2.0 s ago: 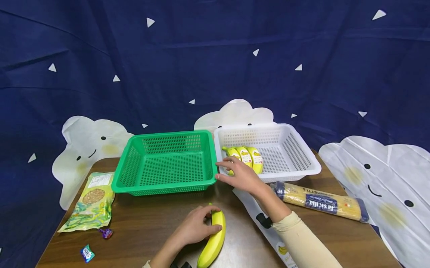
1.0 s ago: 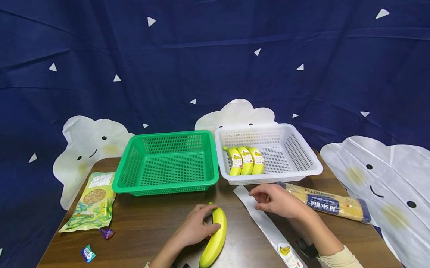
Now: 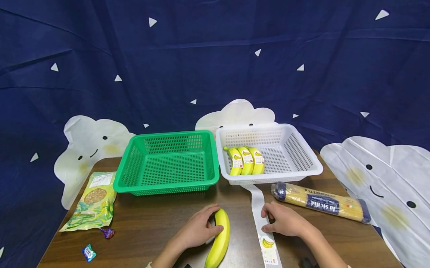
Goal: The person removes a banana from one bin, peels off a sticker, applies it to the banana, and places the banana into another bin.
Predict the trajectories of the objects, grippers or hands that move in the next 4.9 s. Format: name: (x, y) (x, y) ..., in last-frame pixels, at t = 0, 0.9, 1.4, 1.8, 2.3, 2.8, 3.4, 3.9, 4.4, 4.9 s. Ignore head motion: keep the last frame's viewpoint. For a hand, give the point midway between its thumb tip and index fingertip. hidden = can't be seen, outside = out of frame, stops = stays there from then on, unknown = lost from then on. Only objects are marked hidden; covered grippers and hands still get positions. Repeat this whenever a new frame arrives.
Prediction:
banana label sticker: (269, 249) (267, 251) (263, 245) (264, 247) (264, 240) (255, 228) (236, 228) (229, 230) (227, 231) (226, 233)
left hand: (230, 213) (231, 215) (231, 217) (232, 218) (232, 218) (230, 216) (233, 219) (231, 221) (230, 223) (228, 225)
right hand: (269, 220) (270, 236) (270, 233) (269, 233) (269, 228) (258, 217) (243, 214) (237, 216) (238, 221) (238, 223)

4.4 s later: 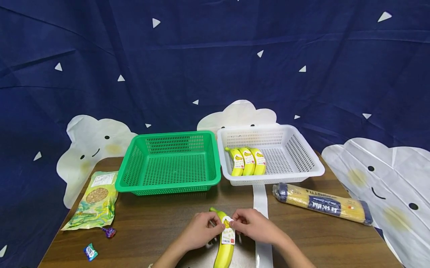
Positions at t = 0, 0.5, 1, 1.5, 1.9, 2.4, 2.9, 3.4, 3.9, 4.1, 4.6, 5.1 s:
right hand: (239, 222) (239, 224) (239, 222) (239, 227) (240, 234) (240, 239) (240, 240) (240, 236) (240, 231) (240, 231) (240, 231) (243, 228)

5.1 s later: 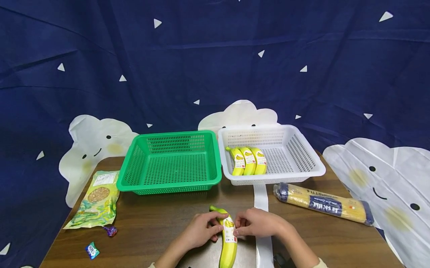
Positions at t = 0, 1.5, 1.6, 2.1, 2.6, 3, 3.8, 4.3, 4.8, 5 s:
yellow banana: (229, 237) (238, 234) (240, 234) (248, 231) (264, 214) (268, 190) (273, 149) (272, 143) (271, 146) (270, 150)
banana label sticker: (230, 230) (236, 227) (237, 227) (246, 225) (263, 208) (268, 184) (274, 145) (273, 138) (271, 142) (269, 146)
left hand: (234, 218) (236, 172) stops
right hand: (244, 227) (240, 214) (242, 215) (250, 213) (266, 195) (272, 174) (278, 138) (276, 133) (275, 137) (274, 140)

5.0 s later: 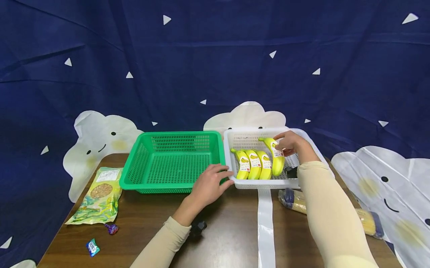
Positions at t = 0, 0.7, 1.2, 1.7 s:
yellow banana: (276, 154) (276, 163) stops
banana label sticker: (276, 150) (276, 159) stops
right hand: (281, 143) (283, 153) stops

